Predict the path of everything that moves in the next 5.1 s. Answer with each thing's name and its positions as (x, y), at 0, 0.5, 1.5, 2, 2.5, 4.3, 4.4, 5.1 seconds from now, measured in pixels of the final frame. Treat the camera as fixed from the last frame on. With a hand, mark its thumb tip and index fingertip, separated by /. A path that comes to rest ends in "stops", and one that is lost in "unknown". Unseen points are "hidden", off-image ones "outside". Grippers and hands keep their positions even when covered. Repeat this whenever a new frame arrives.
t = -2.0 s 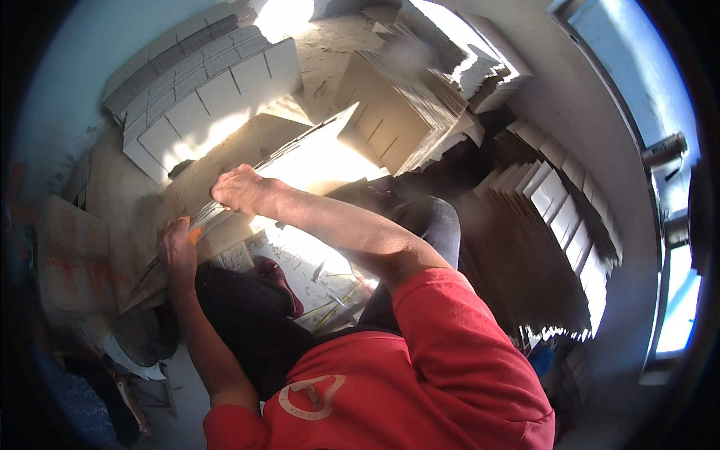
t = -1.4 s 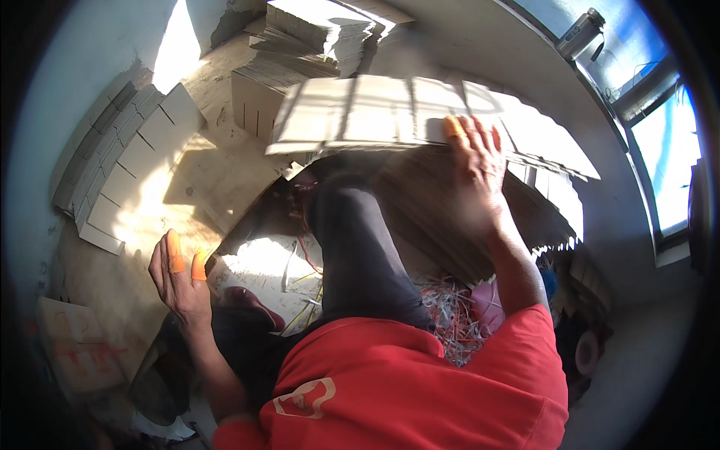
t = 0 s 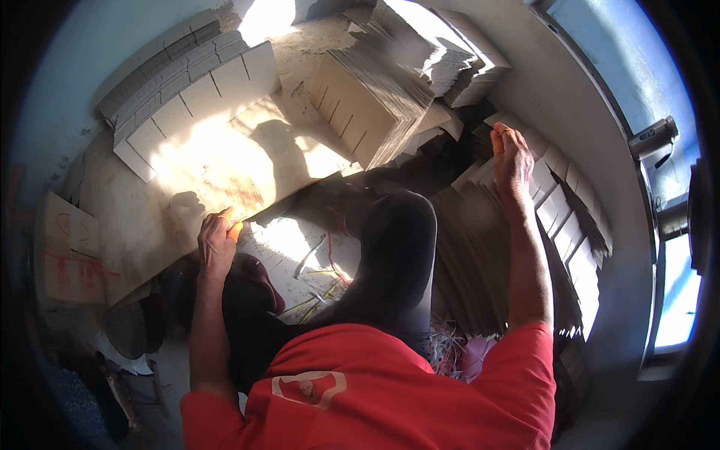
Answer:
short slotted cardboard sheet: (352, 110) (347, 109) (282, 37) (278, 39) (278, 40) (264, 70) (268, 68) (262, 49)
long slotted cardboard strip: (200, 110) (200, 110) (205, 111) (206, 106) (211, 121) (227, 151) (229, 155) (246, 144)
long slotted cardboard strip: hidden hidden hidden hidden (184, 92) (184, 92) (184, 92) (199, 106)
left hand: (237, 226)/(231, 212) (239, 227)/(233, 216) (217, 82)/(215, 68) (214, 75)/(214, 70) (229, 96)/(227, 95) (265, 132)/(264, 127) (266, 131)/(263, 125) (216, 80)/(219, 67)
right hand: (495, 134)/(499, 130) (386, 107)/(393, 96) (323, 67)/(332, 55) (321, 69)/(326, 57) (317, 69)/(322, 49) (292, 91)/(297, 81) (294, 92)/(298, 81) (298, 89)/(297, 69)

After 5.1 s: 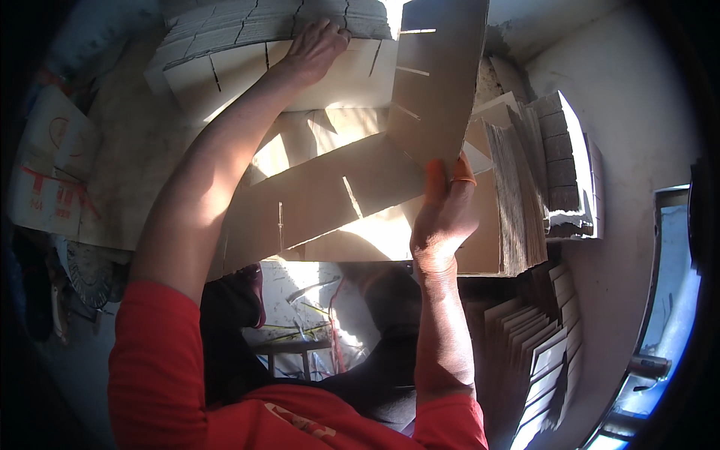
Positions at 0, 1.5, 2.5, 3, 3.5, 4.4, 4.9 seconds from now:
short slotted cardboard sheet: (436, 84) (441, 92) (424, 103) (424, 91) (431, 87) (422, 92) (409, 89)
long slotted cardboard strip: (326, 193) (327, 203) (323, 208) (315, 210) (323, 225) stops
long slotted cardboard strip: (287, 77) (288, 113) (290, 151) (314, 180) (324, 185) (320, 194) (311, 191)
long slotted cardboard strip: hidden (275, 73) (275, 73) (277, 76) (284, 81) (289, 103) (294, 109)
left hand: (327, 51)/(339, 37) (346, 103)/(355, 101) (372, 153)/(378, 150) (344, 62)/(347, 33) (336, 51)/(339, 48) (352, 86)/(355, 87) (344, 115)/(355, 112)
right hand: (437, 170)/(458, 149) (452, 177)/(471, 147) (424, 169)/(462, 136) (429, 169)/(453, 146) (431, 171)/(460, 149) (430, 172)/(451, 151) (414, 177)/(433, 149)

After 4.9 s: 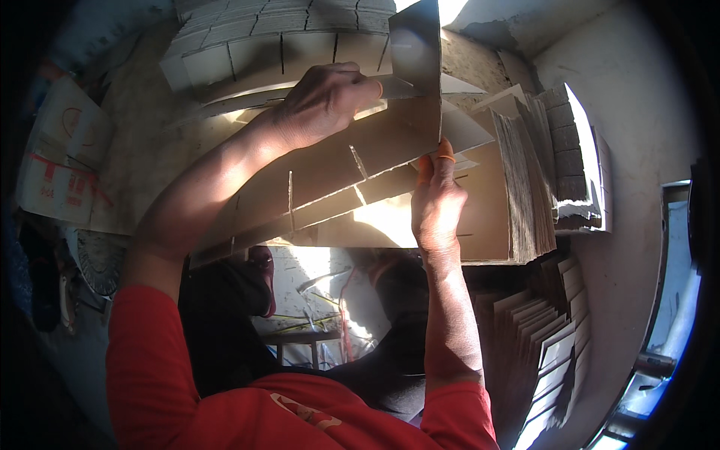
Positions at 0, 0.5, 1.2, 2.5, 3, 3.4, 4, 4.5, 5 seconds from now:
short slotted cardboard sheet: (419, 79) (424, 84) (427, 82) (421, 83) (416, 86) (415, 102) (402, 135) (404, 145) (405, 155)
long slotted cardboard strip: (332, 207) (328, 197) (331, 201) (330, 205) (327, 219) (328, 217) (325, 204) (297, 210) (299, 207)
long slotted cardboard strip: (326, 169) (327, 169) (328, 172) (326, 176) (321, 190) (322, 189) (319, 176) (295, 184) (296, 173)
long slotted cardboard strip: (309, 96) (328, 132) (329, 129) (328, 135) (322, 148) (325, 154) (314, 153) (297, 153) (291, 131)
long slotted cardboard strip: (283, 58) (283, 58) (291, 65) (290, 77) (286, 84) (291, 85) (303, 115) (286, 121) (276, 115)
left hand: (357, 102)/(367, 99) (362, 48)/(355, 18) (347, 40)/(356, 36) (346, 57)/(358, 51) (345, 60)/(351, 59) (350, 64)/(354, 62) (347, 94)/(349, 90) (258, 156)/(253, 138) (247, 129)/(247, 107)
right hand: (425, 163)/(442, 136) (429, 158)/(446, 141) (431, 158)/(448, 142) (429, 161)/(446, 142) (428, 168)/(447, 147) (429, 172)/(445, 147) (429, 187)/(431, 159) (434, 171)/(430, 155) (496, 222)/(514, 209)

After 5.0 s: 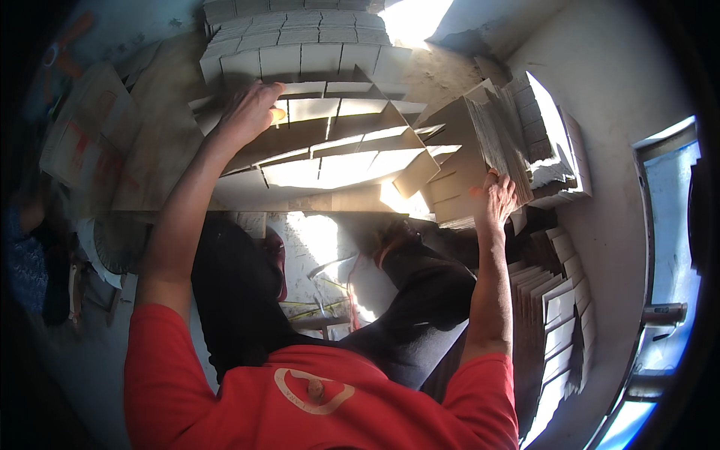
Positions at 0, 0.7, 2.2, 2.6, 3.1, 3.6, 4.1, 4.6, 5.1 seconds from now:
long slotted cardboard strip: (315, 171) (313, 168) (304, 176) (301, 175) (295, 175) (296, 174) (294, 175) (313, 169) (313, 168)
long slotted cardboard strip: (313, 144) (313, 143) (294, 134) (293, 131) (290, 130) (289, 135) (287, 134) (309, 139) (298, 137)
long slotted cardboard strip: (309, 111) (313, 120) (278, 109) (278, 106) (278, 107) (279, 110) (279, 110) (300, 112) (286, 112)
long slotted cardboard strip: (306, 91) (304, 90) (268, 90) (266, 89) (266, 89) (266, 90) (266, 89) (292, 91) (278, 91)
short slotted cardboard sheet: (456, 163) (529, 105) (387, 92) (370, 96) (364, 94) (348, 100) (336, 117) (340, 131) (335, 130)
short slotted cardboard sheet: hidden (440, 187) (440, 187) (440, 187) (440, 187) (440, 187) (440, 187) (449, 161) (483, 121)
left hand: (275, 109)/(276, 93) (301, 129)/(292, 120) (313, 168)/(304, 167) (321, 167)/(317, 163) (321, 165)/(318, 160) (321, 163)/(321, 158) (318, 163)/(315, 159) (302, 162)/(298, 141) (285, 164)/(279, 146)
right hand: (477, 186)/(491, 172) (549, 155)/(566, 150) (447, 117)/(460, 86) (428, 118)/(438, 88) (429, 114)/(438, 84) (411, 122)/(412, 90) (381, 149)/(376, 111) (471, 162)/(486, 150) (505, 151)/(517, 148)

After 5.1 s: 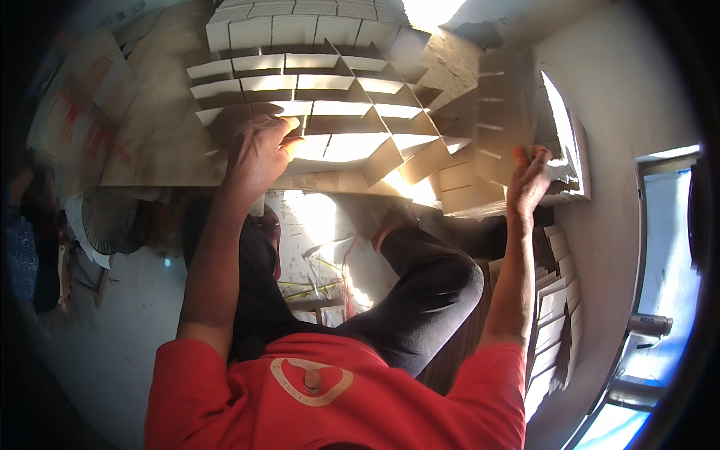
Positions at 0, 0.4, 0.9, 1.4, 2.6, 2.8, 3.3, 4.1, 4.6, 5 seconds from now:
short slotted cardboard sheet: (407, 107) (421, 168) (416, 165) (408, 166) (415, 105) (411, 108) (410, 117) (414, 165) (406, 166) (398, 134)
long slotted cardboard strip: (328, 147) (296, 152) (285, 154) (277, 152) (298, 148) (325, 140) (328, 145) (255, 158) (235, 161) (234, 167)
long slotted cardboard strip: (315, 114) (292, 110) (280, 111) (278, 109) (303, 106) (321, 112) (318, 113) (262, 113) (237, 114) (234, 109)
long slotted cardboard strip: (304, 85) (282, 82) (269, 84) (263, 82) (300, 82) (316, 85) (314, 86) (250, 89) (224, 92) (222, 89)
long slotted cardboard strip: (298, 63) (274, 62) (259, 62) (252, 61) (294, 61) (313, 63) (311, 64) (238, 69) (213, 73) (210, 71)
short slotted cardboard sheet: (362, 109) (375, 172) (374, 171) (374, 168) (367, 99) (367, 112) (365, 116) (373, 164) (368, 161) (367, 163)
short slotted cardboard sheet: (504, 118) (378, 66) (342, 75) (330, 77) (317, 109) (313, 115) (309, 116) (324, 173) (321, 172) (320, 168)
short slotted cardboard sheet: (461, 169) (461, 169) (461, 169) (461, 169) (461, 169) (461, 169) (469, 148) (168, 87) (171, 99) (173, 100)
left hand: (298, 141)/(293, 122) (300, 146)/(297, 137) (297, 143)/(290, 145) (299, 136)/(293, 139) (301, 140)/(301, 132) (294, 143)/(296, 121) (257, 143)/(253, 122) (255, 150)/(255, 137) (258, 150)/(260, 136) (260, 148)/(260, 137)
right hand: (520, 150)/(532, 148) (435, 87)/(455, 45) (389, 90)/(398, 47) (377, 89)/(384, 46) (342, 145)/(347, 109) (474, 144)/(482, 129) (491, 159)/(504, 164) (368, 64)/(379, 28) (328, 66)/(334, 22) (302, 66)/(295, 28)

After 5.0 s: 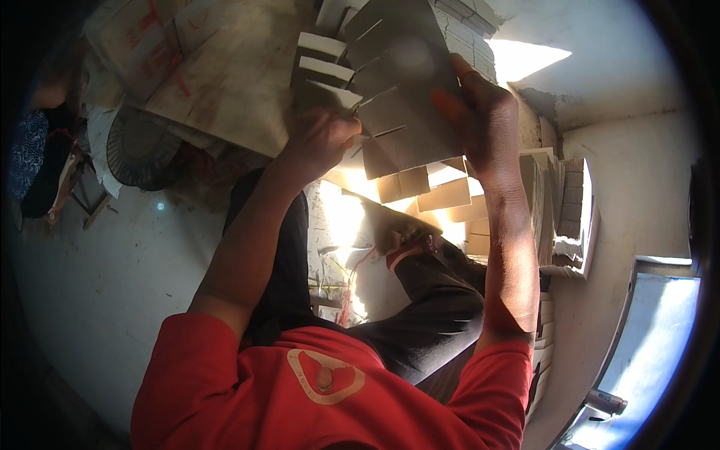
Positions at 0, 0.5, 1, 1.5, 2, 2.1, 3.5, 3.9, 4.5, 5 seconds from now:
short slotted cardboard sheet: (478, 182) (480, 147) (480, 139) (473, 185) hidden hidden hidden hidden hidden hidden
long slotted cardboard strip: (353, 160) (396, 169) (393, 157) (395, 168) (183, 78) (184, 81) (228, 72) stops
long slotted cardboard strip: (338, 96) (343, 100) (386, 117) hidden hidden hidden hidden hidden hidden hidden
long slotted cardboard strip: (333, 71) (330, 69) (386, 91) hidden hidden hidden hidden hidden hidden hidden
long slotted cardboard strip: (328, 47) (320, 43) (382, 66) hidden hidden hidden hidden hidden hidden hidden
short slotted cardboard sheet: (443, 196) (441, 108) (434, 138) hidden hidden hidden hidden hidden hidden hidden
short slotted cardboard sheet: (403, 186) (403, 181) (403, 131) hidden hidden hidden hidden hidden hidden hidden
short slotted cardboard sheet: (403, 88) (362, 88) (354, 110) (384, 152) hidden hidden hidden hidden hidden hidden
short slotted cardboard sheet: (477, 236) (477, 236) (477, 236) (477, 236) (477, 236) (519, 205) (576, 133) (569, 126) (558, 130) (548, 126)
long slotted cardboard strip: (419, 59) (419, 59) (419, 59) (419, 59) (419, 59) (419, 59) (422, 71) (412, 93) (423, 116) (419, 139)
left hand: (350, 143)/(353, 133) (349, 140)/(352, 132) (354, 140)/(369, 108) (357, 124)/(358, 116) (189, 91)/(185, 78) (195, 103)/(188, 95) (464, 65)/(466, 65) (455, 107)/(454, 108) (470, 151)/(470, 147) (482, 170)/(478, 153)
right hand: (441, 96)/(446, 59) (384, 109)/(388, 103) (414, 95)/(427, 84) (406, 161)/(421, 137) (508, 227)/(529, 216) (508, 230)/(527, 219) (543, 178)/(555, 175) (533, 171)/(551, 165) (525, 170)/(540, 162) (510, 172)/(516, 168)

